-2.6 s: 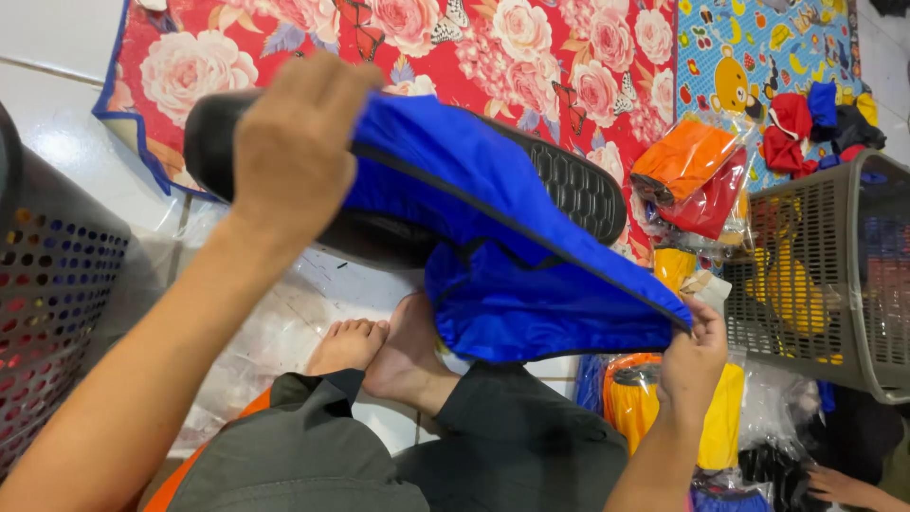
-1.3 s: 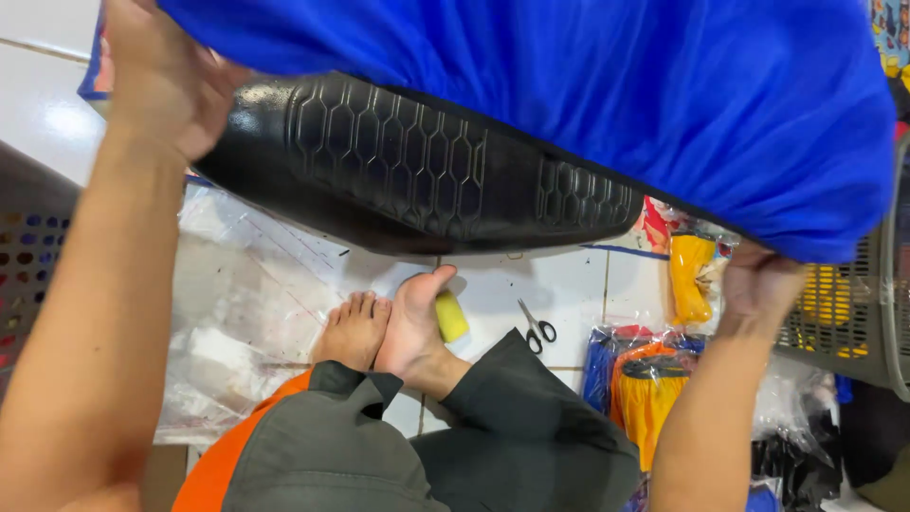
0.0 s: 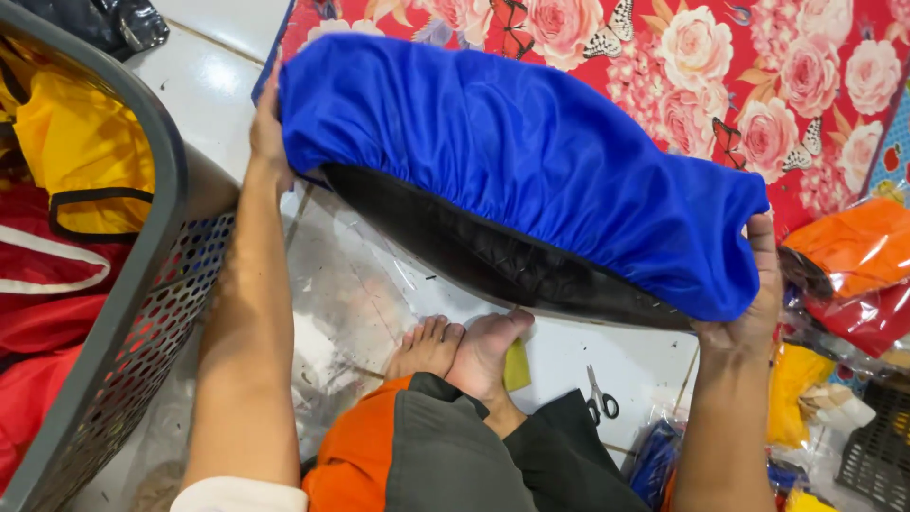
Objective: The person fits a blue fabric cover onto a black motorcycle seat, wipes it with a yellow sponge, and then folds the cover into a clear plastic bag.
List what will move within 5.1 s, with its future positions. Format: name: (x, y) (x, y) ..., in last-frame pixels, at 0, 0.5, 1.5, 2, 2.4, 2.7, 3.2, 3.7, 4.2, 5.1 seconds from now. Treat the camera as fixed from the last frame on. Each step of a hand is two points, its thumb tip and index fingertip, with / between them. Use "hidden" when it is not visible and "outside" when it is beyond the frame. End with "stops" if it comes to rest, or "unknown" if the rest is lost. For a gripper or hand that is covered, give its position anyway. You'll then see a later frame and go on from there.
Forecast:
blue fabric seat cover: (519, 156) (512, 154) (526, 177) (521, 177) (511, 177) (511, 177) (519, 174) (515, 168) (523, 165) (528, 183)
left hand: (279, 79)/(313, 82) (295, 85)/(319, 87) (332, 113)/(347, 119) (332, 113)/(346, 111) (327, 111)/(337, 109) (332, 117)/(345, 110) (337, 130)/(349, 118) (325, 130)/(342, 116) (321, 126)/(331, 117) (331, 132)/(327, 125)
right hand: (738, 253)/(761, 226) (737, 237)/(751, 222) (783, 292)/(784, 276) (787, 273)/(788, 264) (756, 270)/(754, 264) (755, 273)/(748, 270) (760, 290)/(752, 288) (746, 327)/(739, 324) (583, 271)/(591, 260) (548, 313)/(546, 310)

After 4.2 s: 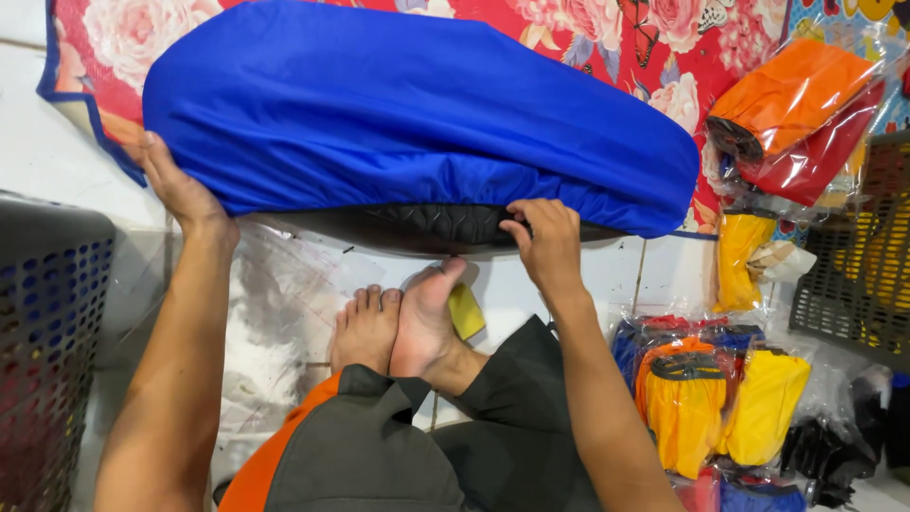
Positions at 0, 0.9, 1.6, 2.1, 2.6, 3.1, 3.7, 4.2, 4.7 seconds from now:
blue fabric seat cover: (412, 121) (428, 138) (434, 140) (437, 138) (433, 144) (428, 153) stops
left hand: (147, 145)/(164, 125) (159, 151)/(159, 139) (176, 162)/(186, 179) (205, 72)/(185, 31) (215, 59)/(222, 41) (202, 81)/(190, 49) (236, 126)/(208, 80) (307, 273)/(298, 243) (410, 204)/(418, 162)
right hand: (505, 226)/(510, 213) (488, 271)/(486, 268) (488, 276)/(488, 284) (565, 191)/(565, 186) (651, 127)/(665, 105) (672, 267)/(669, 252) (632, 392)/(635, 377) (571, 385)/(567, 373) (472, 324)/(494, 309)

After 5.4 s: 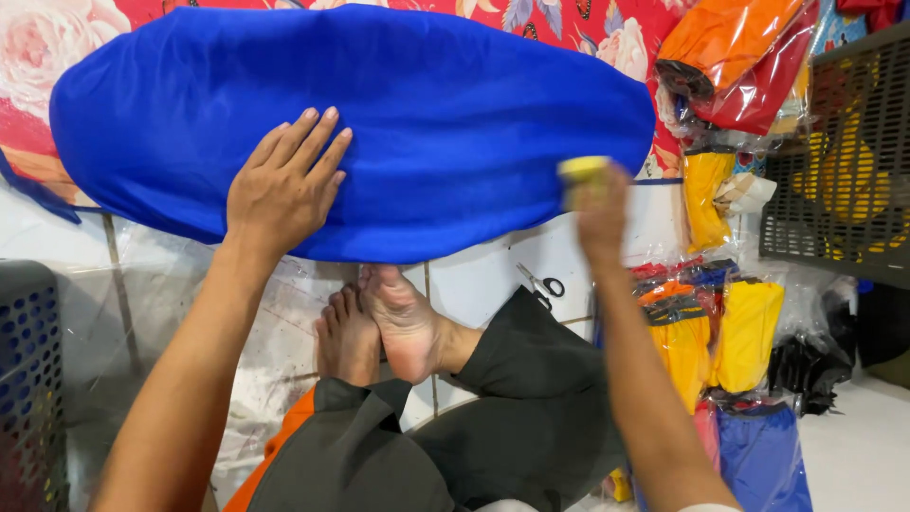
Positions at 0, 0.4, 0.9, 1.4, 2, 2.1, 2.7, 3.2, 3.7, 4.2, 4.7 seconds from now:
blue fabric seat cover: (363, 131) (366, 120) (355, 123) (344, 130) (336, 133) (336, 139) (333, 137) (343, 122) (346, 132) (360, 132) (336, 129)
yellow sponge: (583, 179) (551, 194) (568, 233) (660, 204) (652, 219) (636, 215) (666, 206) (553, 178) (479, 165) (683, 139) (494, 99)
left hand: (345, 165)/(354, 126) (349, 162)/(358, 122) (435, 243)/(425, 208) (434, 214)/(427, 203) (427, 207)/(417, 196) (425, 209)/(417, 197) (424, 211)/(425, 195) (428, 272)/(447, 234) (384, 180)/(393, 136) (375, 123)/(381, 88) (375, 67)/(381, 65)
right hand: (584, 187)/(599, 167) (556, 195)/(582, 186) (564, 240)/(579, 234) (649, 198)/(669, 202) (642, 215)/(654, 217) (622, 213)/(637, 216) (654, 201)/(664, 201) (558, 174)/(567, 158) (489, 155)/(502, 122) (684, 136)/(702, 121) (498, 85)/(509, 72)

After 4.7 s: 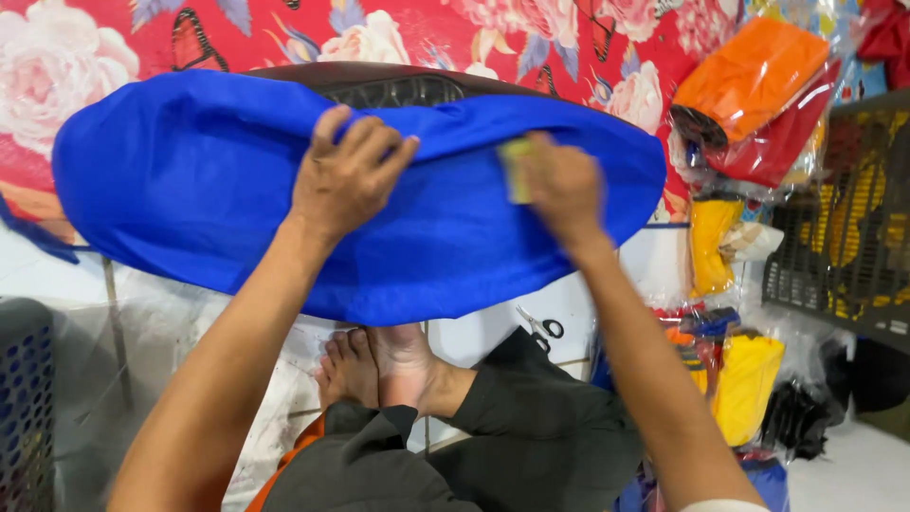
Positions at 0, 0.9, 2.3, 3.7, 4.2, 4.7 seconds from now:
blue fabric seat cover: (363, 199) (328, 198) (387, 185) (376, 212) (372, 210) (370, 198)
yellow sponge: (518, 169) (616, 147) (510, 193) (531, 90) (668, 138) (518, 107)
left hand: (405, 145)/(411, 142) (413, 179)/(395, 176) (462, 30)/(432, 36) (423, 80)/(406, 77) (427, 67)/(418, 61) (389, 68)/(390, 63)
right hand: (523, 156)/(534, 145) (618, 135)/(631, 118) (500, 198)/(517, 169) (543, 77)/(546, 55) (674, 134)/(680, 115) (530, 112)/(537, 77)

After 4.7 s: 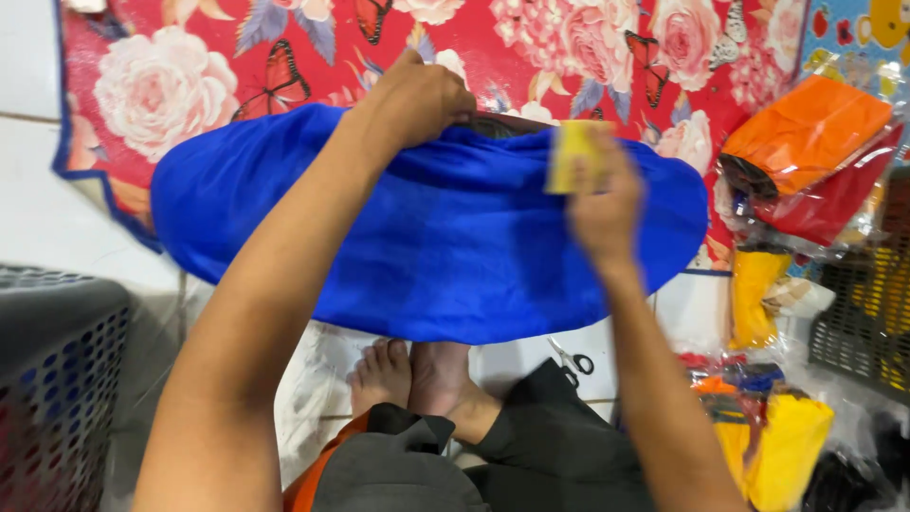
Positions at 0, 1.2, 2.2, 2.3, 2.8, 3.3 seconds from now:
blue fabric seat cover: (427, 228) (455, 235) (473, 237) stops
yellow sponge: (576, 156) (594, 103) (182, 139) (156, 142) (214, 96) (199, 155)
left hand: (458, 114)/(459, 110) (237, 177)/(236, 155) (152, 130)/(152, 120) (135, 146)/(137, 123) (201, 99)/(190, 62) (185, 148)/(177, 107)
right hand: (587, 162)/(596, 130) (594, 101)/(620, 56) (508, 214)/(511, 192) (510, 213)/(513, 191) (503, 214)/(506, 190) (503, 218)/(505, 197)

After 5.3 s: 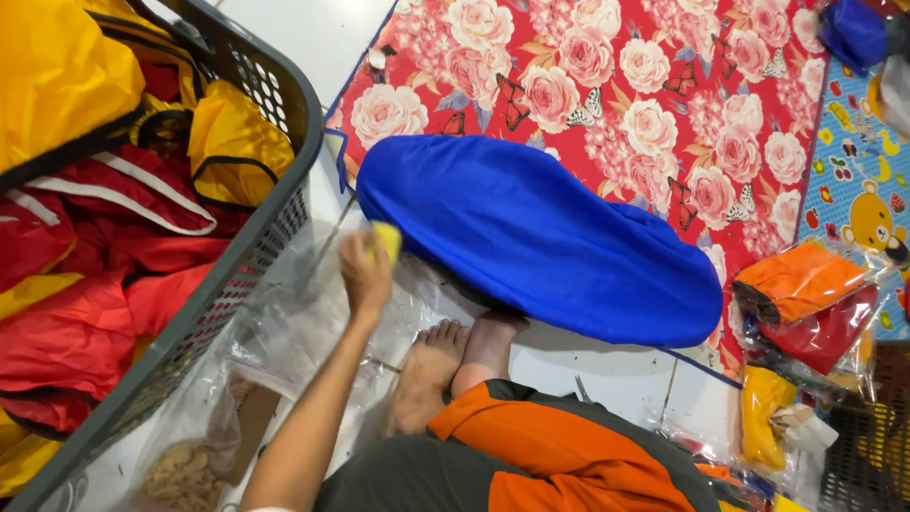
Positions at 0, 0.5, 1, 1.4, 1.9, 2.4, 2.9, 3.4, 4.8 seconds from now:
blue fabric seat cover: (533, 239) (533, 239) (533, 239) (533, 239) (533, 239) (533, 239) (540, 251) (532, 251) (504, 234)
yellow sponge: (385, 243) (433, 276) (436, 298) (440, 370) (371, 355) (385, 339) stops
left hand: (379, 243)/(372, 233) (420, 262)/(416, 259) (422, 287)/(422, 282) (439, 343)/(443, 340) (377, 342)/(371, 319) (514, 251)/(514, 201) (523, 264)/(510, 197) (523, 275)/(523, 206) (491, 257)/(502, 238)

